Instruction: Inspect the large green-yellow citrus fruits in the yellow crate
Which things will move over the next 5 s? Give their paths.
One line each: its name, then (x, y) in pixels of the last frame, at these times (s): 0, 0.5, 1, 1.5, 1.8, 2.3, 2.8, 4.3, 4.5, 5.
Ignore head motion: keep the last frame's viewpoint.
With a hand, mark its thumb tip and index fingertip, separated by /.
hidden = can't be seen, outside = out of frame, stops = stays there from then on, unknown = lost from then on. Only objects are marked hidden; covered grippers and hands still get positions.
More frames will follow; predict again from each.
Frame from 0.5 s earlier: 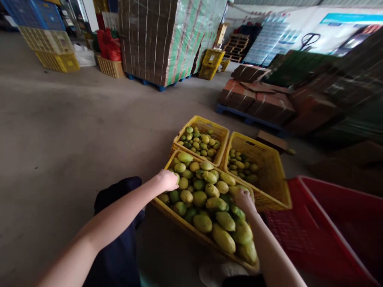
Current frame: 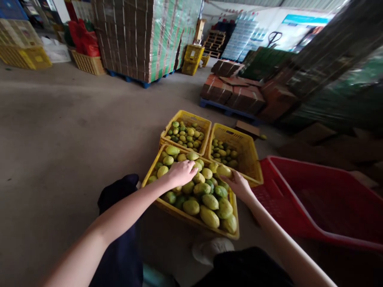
smooth yellow citrus fruit: (197, 167) (184, 160) (154, 143) (157, 142) (180, 153) (199, 172) (190, 167) stops
bumpy green-yellow citrus fruit: hidden hidden (195, 165) (202, 167) (209, 170) (228, 181) hidden (220, 176) (220, 177) (217, 178)
left hand: (198, 169)/(196, 169) (177, 150)/(190, 149) (146, 137)/(154, 135) (150, 136)/(158, 134) (178, 144)/(184, 147) (221, 198)/(212, 167) (203, 155)/(203, 169) (201, 147)/(208, 157) (201, 148)/(209, 159) (203, 150)/(209, 162)
right hand: (220, 176)/(223, 174) (210, 165)/(212, 167) (190, 170)/(195, 164) unknown

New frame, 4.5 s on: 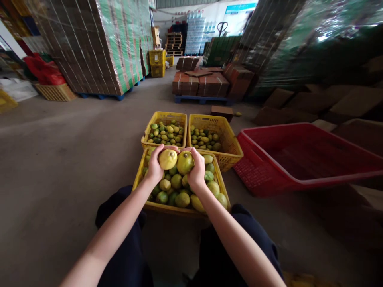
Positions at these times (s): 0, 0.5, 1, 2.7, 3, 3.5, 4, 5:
smooth yellow citrus fruit: (168, 159) (167, 161) (165, 155) (179, 153) (180, 157) (182, 160) (185, 160) (182, 168)
bumpy green-yellow citrus fruit: (185, 163) (183, 165) (185, 160) hidden (162, 155) (163, 159) (169, 158) (166, 161)
left hand: (162, 142)/(172, 150) (164, 144)/(173, 153) (163, 148)/(168, 142) unknown
right hand: (194, 145)/(177, 151) (190, 150)/(180, 157) (185, 144)/(186, 149) (168, 160)/(178, 145) (167, 159)/(180, 150) (166, 161)/(177, 153) (174, 155)/(182, 154) (193, 152)/(179, 163)

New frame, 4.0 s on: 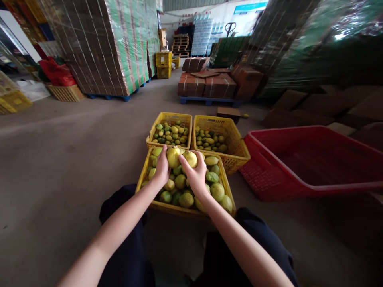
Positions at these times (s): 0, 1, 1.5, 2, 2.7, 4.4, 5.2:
smooth yellow citrus fruit: (190, 159) (187, 167) (192, 161) (196, 157) (196, 157) (194, 163) (192, 162)
left hand: (167, 143)/(173, 147) (165, 146)/(176, 154) (167, 150)/(170, 152) (174, 146)/(179, 144) (167, 146)/(174, 142) (165, 150)/(171, 146) (169, 145)/(175, 145)
right hand: (179, 155)/(187, 154) (198, 151)/(184, 163) unknown

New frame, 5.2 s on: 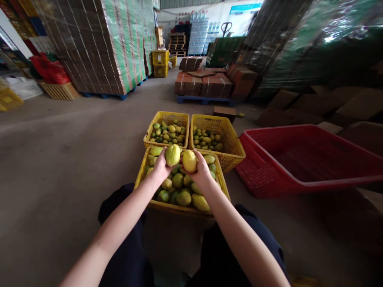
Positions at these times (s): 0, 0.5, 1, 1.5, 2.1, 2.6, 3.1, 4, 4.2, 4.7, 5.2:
smooth yellow citrus fruit: (190, 161) (189, 160) (189, 160) (189, 159) (189, 160) (189, 160) (187, 160) (190, 164) (191, 163) (186, 156) (183, 155)
left hand: (167, 145)/(172, 144) (165, 150)/(172, 145) (164, 149)/(170, 147) (168, 151)/(173, 146) (162, 149)/(166, 147) (167, 148)/(170, 148) (161, 152)/(166, 148) (164, 153)/(173, 148) (165, 150)/(174, 146) (169, 152)/(171, 151) (167, 152)/(175, 146)
right hand: (191, 150)/(189, 151) (192, 153)/(186, 152) (192, 153)/(186, 152) (190, 151)/(185, 152) (191, 151)/(186, 153) (192, 152)/(187, 152) (190, 153)/(184, 152) (190, 152)/(186, 155) (192, 152)/(188, 155) (187, 150)/(188, 147) (170, 159)/(179, 143)

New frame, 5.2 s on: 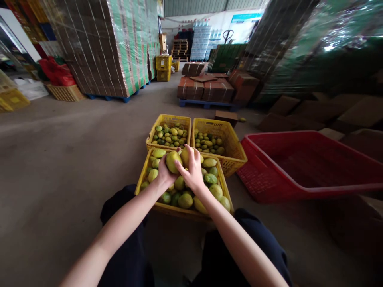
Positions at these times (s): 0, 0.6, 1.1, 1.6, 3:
smooth yellow citrus fruit: (186, 157) (185, 158) hidden hidden (174, 164)
bumpy green-yellow citrus fruit: (174, 162) (175, 166) (174, 166) (189, 158) (190, 168)
right hand: (173, 161)/(182, 146) (165, 170)/(175, 159) (169, 167)/(173, 160) (195, 150)/(186, 154) (199, 152)/(190, 162)

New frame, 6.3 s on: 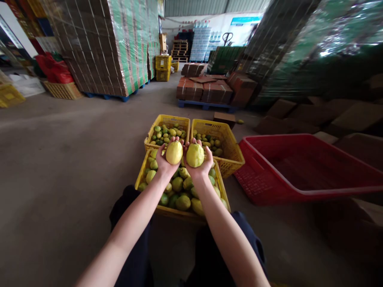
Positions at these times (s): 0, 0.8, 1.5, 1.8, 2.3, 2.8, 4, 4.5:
smooth yellow citrus fruit: (174, 152) (173, 152) (171, 151) (169, 146) (171, 147) (170, 151) stops
bumpy green-yellow citrus fruit: (195, 155) (190, 155) (192, 152) (190, 149) (191, 150) (189, 153) (186, 152) (189, 152)
right hand: (204, 146)/(200, 141) (198, 145)/(194, 141) (200, 143)/(194, 136) (196, 144)/(191, 136) (196, 143)/(191, 136) (199, 147)/(195, 138) (192, 144)/(188, 134) (196, 143)/(194, 139)

